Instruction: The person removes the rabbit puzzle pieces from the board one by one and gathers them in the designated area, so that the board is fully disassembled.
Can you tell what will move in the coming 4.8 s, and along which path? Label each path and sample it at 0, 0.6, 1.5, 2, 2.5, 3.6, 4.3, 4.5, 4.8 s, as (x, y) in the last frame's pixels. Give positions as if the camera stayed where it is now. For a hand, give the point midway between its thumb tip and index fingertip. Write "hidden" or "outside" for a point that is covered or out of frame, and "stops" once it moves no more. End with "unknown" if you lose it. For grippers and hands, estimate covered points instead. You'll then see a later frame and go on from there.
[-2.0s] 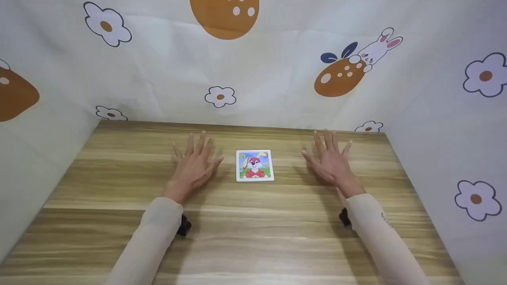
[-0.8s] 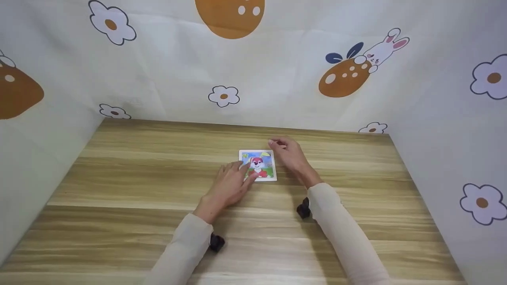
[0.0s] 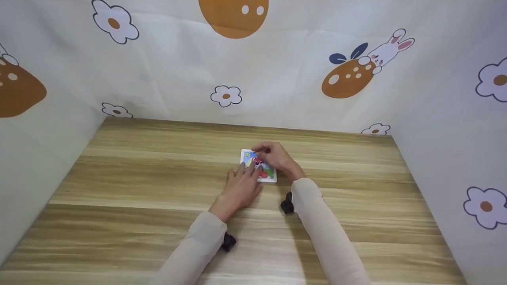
blue corner puzzle piece with green butterfly: (248, 156) (248, 156) (248, 156) (248, 156) (248, 155) (248, 155) (270, 147) (277, 148) (283, 153)
right hand: (252, 155) (250, 156) (250, 156) (250, 156) (251, 156) (249, 154) (271, 146) (277, 147) (282, 151)

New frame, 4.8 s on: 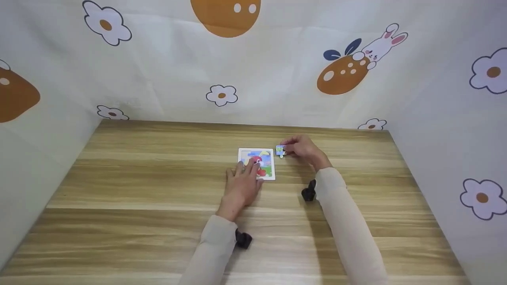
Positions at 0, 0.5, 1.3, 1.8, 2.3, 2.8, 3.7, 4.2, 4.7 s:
right hand: (280, 149) (282, 151) (276, 149) (266, 147) (256, 152) (253, 154) stops

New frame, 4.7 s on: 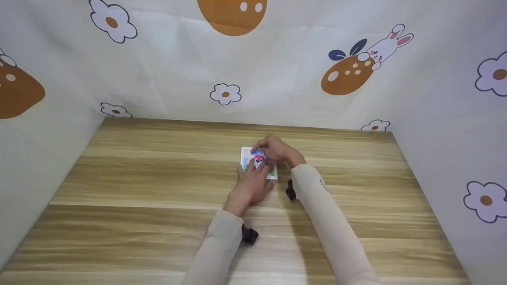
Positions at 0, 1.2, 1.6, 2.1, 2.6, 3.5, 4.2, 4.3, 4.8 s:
blue edge puzzle piece with red rabbit forehead: (258, 154) (258, 154) (259, 154) (258, 153) (263, 146) (295, 150) stops
right hand: (257, 156) (255, 155) (257, 154) (255, 152) (262, 143) (295, 148) stops

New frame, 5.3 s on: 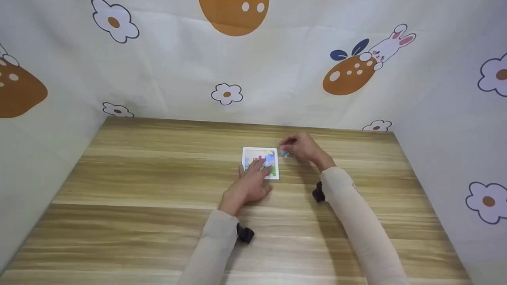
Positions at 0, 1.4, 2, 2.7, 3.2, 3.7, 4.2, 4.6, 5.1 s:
blue corner puzzle piece with yellow rabbit ear: (270, 154) (271, 155) (271, 153) (295, 150) (310, 150) stops
right hand: (277, 149) (264, 159) (269, 151) (293, 147) (308, 148) (310, 151) (309, 155) (308, 154) (295, 145)

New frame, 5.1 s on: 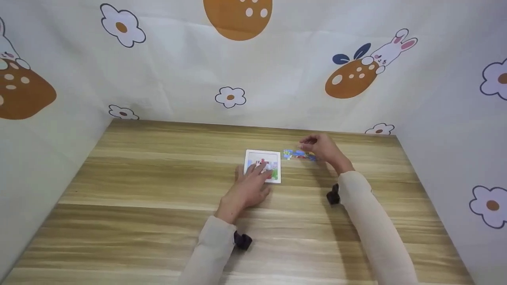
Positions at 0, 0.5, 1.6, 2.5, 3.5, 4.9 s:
blue edge puzzle piece with drooping yellow ear: (252, 165) (252, 165) (252, 165) (253, 160) (289, 165) (288, 165)
right hand: (297, 147) (268, 154) (252, 165) (257, 157) (290, 164) (278, 162)

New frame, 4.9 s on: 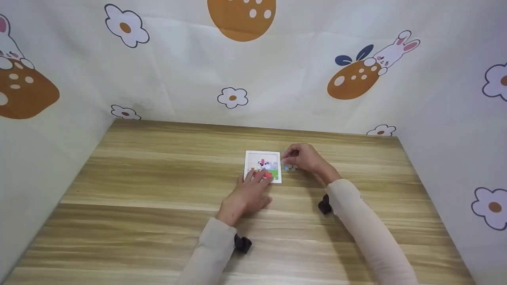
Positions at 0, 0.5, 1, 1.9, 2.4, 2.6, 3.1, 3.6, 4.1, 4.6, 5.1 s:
center puzzle piece with white rabbit face: (263, 165) (263, 165) (263, 167) (263, 166) (263, 166) (263, 165) (276, 161) (303, 164) (305, 166) (302, 165) hidden
right hand: (280, 163) (263, 161) (259, 164) (261, 161) (260, 161) (260, 160) (276, 156) (302, 160) (303, 162) (300, 164) (279, 163)

